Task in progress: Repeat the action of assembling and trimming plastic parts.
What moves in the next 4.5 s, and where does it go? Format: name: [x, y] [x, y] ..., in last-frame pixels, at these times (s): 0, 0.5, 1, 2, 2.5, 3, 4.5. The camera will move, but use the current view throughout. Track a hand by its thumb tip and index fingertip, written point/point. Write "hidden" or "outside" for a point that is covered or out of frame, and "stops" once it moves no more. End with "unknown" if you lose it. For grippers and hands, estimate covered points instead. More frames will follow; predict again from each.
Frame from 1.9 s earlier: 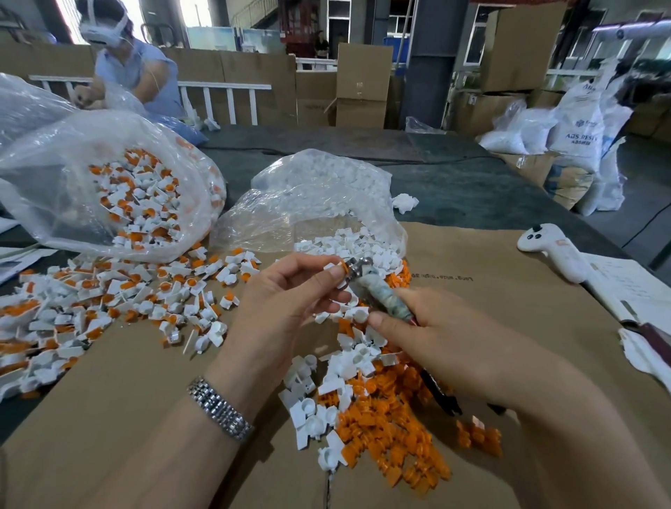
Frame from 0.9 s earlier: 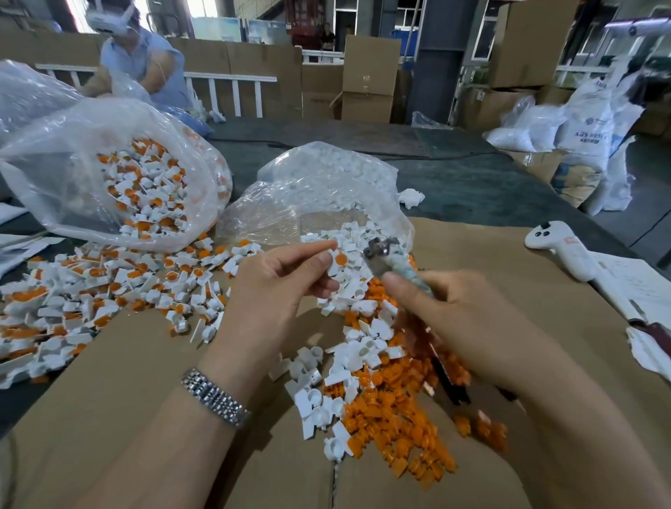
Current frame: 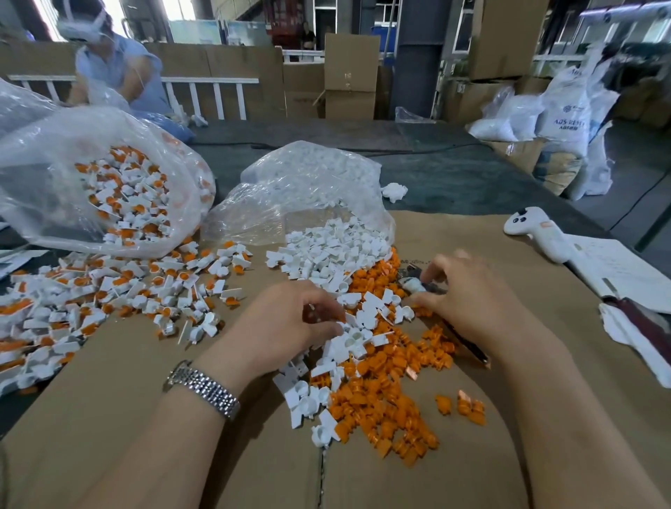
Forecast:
pliers with taped handle: [417, 287] [417, 287] [417, 287] [417, 287] [417, 287] [417, 287] [381, 278]
white plastic part: hidden [338, 321] [347, 285] [345, 268] [338, 263] [340, 262] [319, 251]
orange plastic insert: hidden hidden [385, 290] [353, 275] [351, 262] [351, 266] [329, 250]
left hand: [347, 321]/[348, 313] [343, 322]/[345, 317] [341, 294]/[344, 284] [345, 284]/[347, 270] [348, 273]/[343, 253] [346, 268]/[346, 257] [324, 255]/[324, 255]
right hand: [402, 297]/[419, 284] [385, 322]/[386, 318] [386, 288]/[379, 270] [356, 274]/[354, 269] [350, 273]/[345, 256] [353, 273]/[352, 254] [365, 293]/[386, 311]

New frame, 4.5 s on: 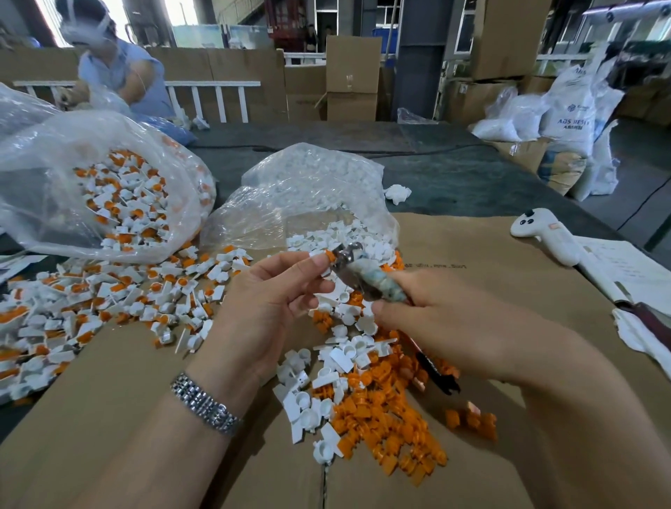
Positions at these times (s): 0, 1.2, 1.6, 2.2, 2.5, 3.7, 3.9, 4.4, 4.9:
pliers with taped handle: [386, 285] [428, 265] [439, 295] [546, 344] stops
white plastic part: [320, 257] [300, 284] hidden hidden hidden hidden hidden hidden hidden
orange plastic insert: [330, 256] [308, 280] hidden hidden hidden hidden hidden hidden hidden
white plastic part: hidden hidden hidden hidden [327, 294] [358, 289] [351, 285] [347, 284] [345, 273]
orange plastic insert: hidden hidden hidden hidden hidden [365, 291] [361, 284] [359, 280] [356, 275]
left hand: [325, 262]/[325, 260] [299, 266]/[297, 275] [307, 296]/[316, 293] [320, 306]/[316, 304] [323, 285]/[324, 285] [362, 304]/[356, 284] [354, 302]/[358, 276] [352, 293]/[354, 265] [345, 272]/[346, 271]
right hand: [368, 300]/[390, 320] [399, 266]/[418, 288] [411, 305]/[444, 290] [407, 312]/[413, 304] [390, 328]/[389, 315] [366, 284]/[362, 281] [367, 291]/[357, 272] [361, 292]/[360, 271] [356, 283]/[358, 264]

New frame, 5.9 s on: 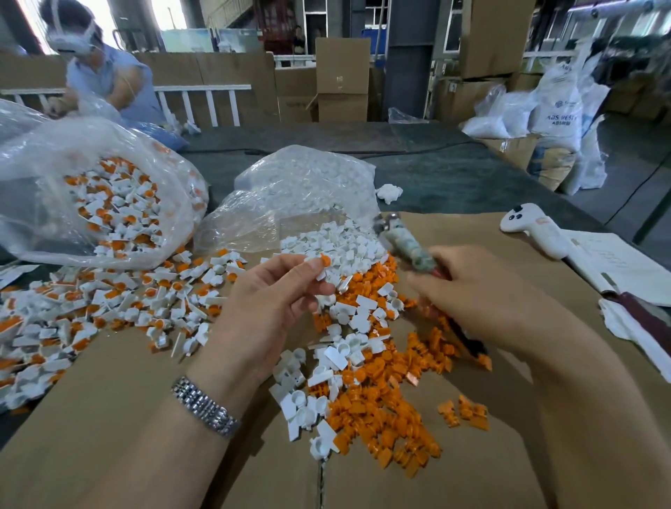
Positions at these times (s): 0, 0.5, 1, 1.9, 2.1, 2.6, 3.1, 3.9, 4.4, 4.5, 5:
pliers with taped handle: [413, 253] [354, 286] [348, 295] [428, 293] [425, 294] [512, 326] stops
white plastic part: hidden hidden hidden hidden [303, 306] [314, 283] [332, 280] [340, 282] stops
orange plastic insert: hidden hidden hidden hidden hidden hidden [381, 271] [347, 274] [347, 271] [346, 274] [344, 268]
left hand: [321, 262]/[323, 263] [317, 261]/[315, 262] [317, 267]/[317, 269] [308, 303]/[323, 295] [314, 306]/[320, 304] [326, 295]/[323, 278] [331, 304]/[339, 277] [343, 293]/[341, 270] [349, 288]/[344, 270] [349, 288]/[344, 271] [342, 278]/[339, 261]
right hand: [404, 274]/[408, 289] [345, 290]/[365, 320] [336, 291]/[365, 318] [404, 300]/[443, 292] [401, 303]/[438, 289] [388, 297]/[385, 296] [385, 270]/[378, 267] [355, 268]/[351, 269] [354, 279]/[354, 270] [352, 274]/[352, 272] [346, 273]/[350, 280]

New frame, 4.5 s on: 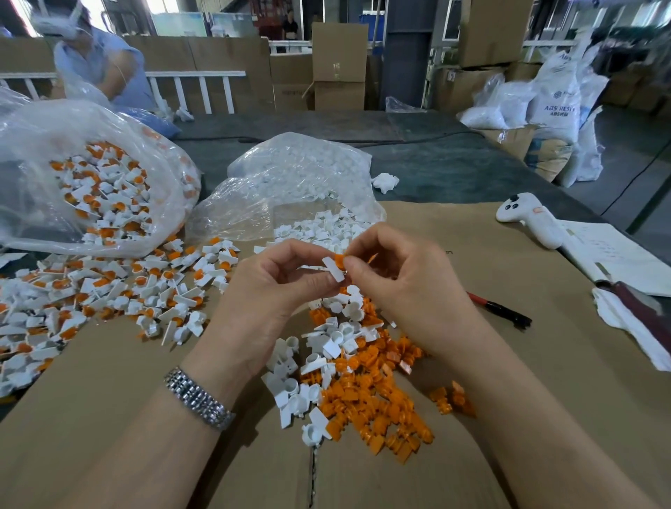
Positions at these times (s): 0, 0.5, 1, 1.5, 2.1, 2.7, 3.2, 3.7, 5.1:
pliers with taped handle: [489, 305] [489, 305] [489, 305] [419, 283] [406, 250] [351, 273] [355, 269] [426, 268] [508, 307]
white plastic part: [333, 269] [330, 265] [317, 256] [307, 252] [308, 250] [303, 248] [290, 253] hidden hidden
orange plastic insert: [340, 261] [337, 255] [329, 258] [317, 253] [317, 249] [312, 248] [294, 243] hidden hidden
left hand: [342, 275]/[337, 258] [335, 265]/[332, 248] [322, 266]/[319, 252] [312, 259]/[309, 250] [313, 251]/[312, 248] [309, 253]/[308, 252] [281, 243]/[286, 243] [310, 289]/[310, 288] [324, 279]/[336, 270]
right hand: [346, 261]/[346, 259] [340, 260]/[343, 268] [325, 267]/[339, 269] [412, 301]/[443, 300] [387, 265]/[389, 290] [325, 282]/[350, 309] [328, 267]/[363, 306] [407, 273]/[441, 273] [356, 266]/[348, 259]

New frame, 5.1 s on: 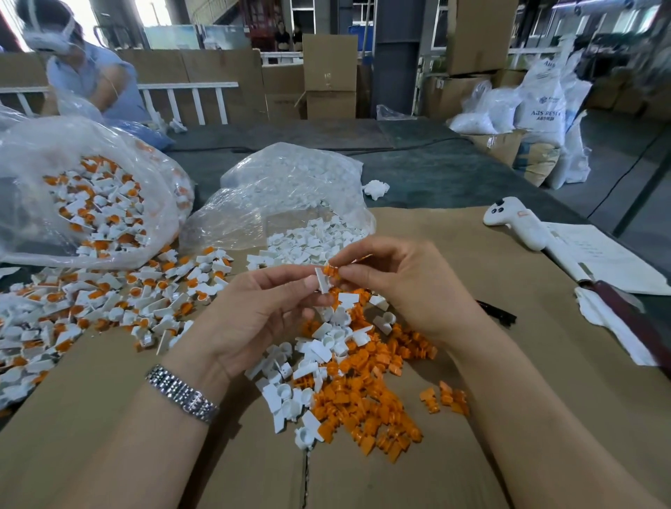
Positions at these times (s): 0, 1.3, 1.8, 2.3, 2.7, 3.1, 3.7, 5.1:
pliers with taped handle: [493, 311] [493, 311] [493, 311] [407, 284] [421, 255] [356, 260] [306, 274] [401, 283]
white plastic part: [322, 279] [320, 270] [318, 273] [309, 273] [293, 258] [287, 250] [282, 250] hidden
orange plastic insert: [331, 272] [332, 270] [329, 276] [316, 270] [302, 258] [295, 249] [290, 247] hidden
left hand: [314, 285]/[325, 277] [314, 269]/[321, 268] [322, 282]/[318, 279] [310, 272]/[310, 267] [298, 260]/[300, 260] [289, 254]/[292, 253] [286, 252]/[285, 257] [313, 320]/[321, 315]
right hand: [344, 272]/[336, 265] [329, 280]/[330, 259] [324, 285]/[327, 267] [401, 298]/[429, 292] [412, 268]/[416, 271] [355, 278]/[357, 294] [305, 280]/[325, 310] [382, 290]/[416, 280]

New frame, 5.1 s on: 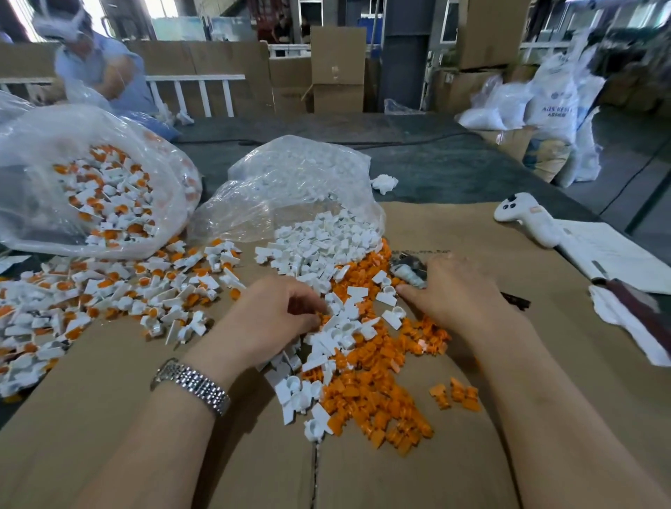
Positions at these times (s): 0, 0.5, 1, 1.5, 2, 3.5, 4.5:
pliers with taped handle: [413, 277] [508, 305] [508, 305] [508, 305] [508, 305] [508, 305] [419, 273]
white plastic part: hidden hidden [341, 301] [338, 278] [335, 263] [327, 262] [313, 263]
orange plastic insert: hidden hidden [352, 268] [348, 270] [343, 265] [336, 261] [320, 257]
left hand: [322, 313]/[331, 309] [344, 271]/[344, 283] [340, 295]/[344, 290] [332, 283]/[342, 272] [335, 275]/[331, 246] [326, 261]/[325, 262] [318, 260]/[315, 254]
right hand: [392, 285]/[426, 275] [340, 285]/[342, 275] [356, 263]/[356, 265] [355, 266]/[349, 266] [346, 257]/[343, 256] [336, 267]/[333, 247] [411, 288]/[435, 292]

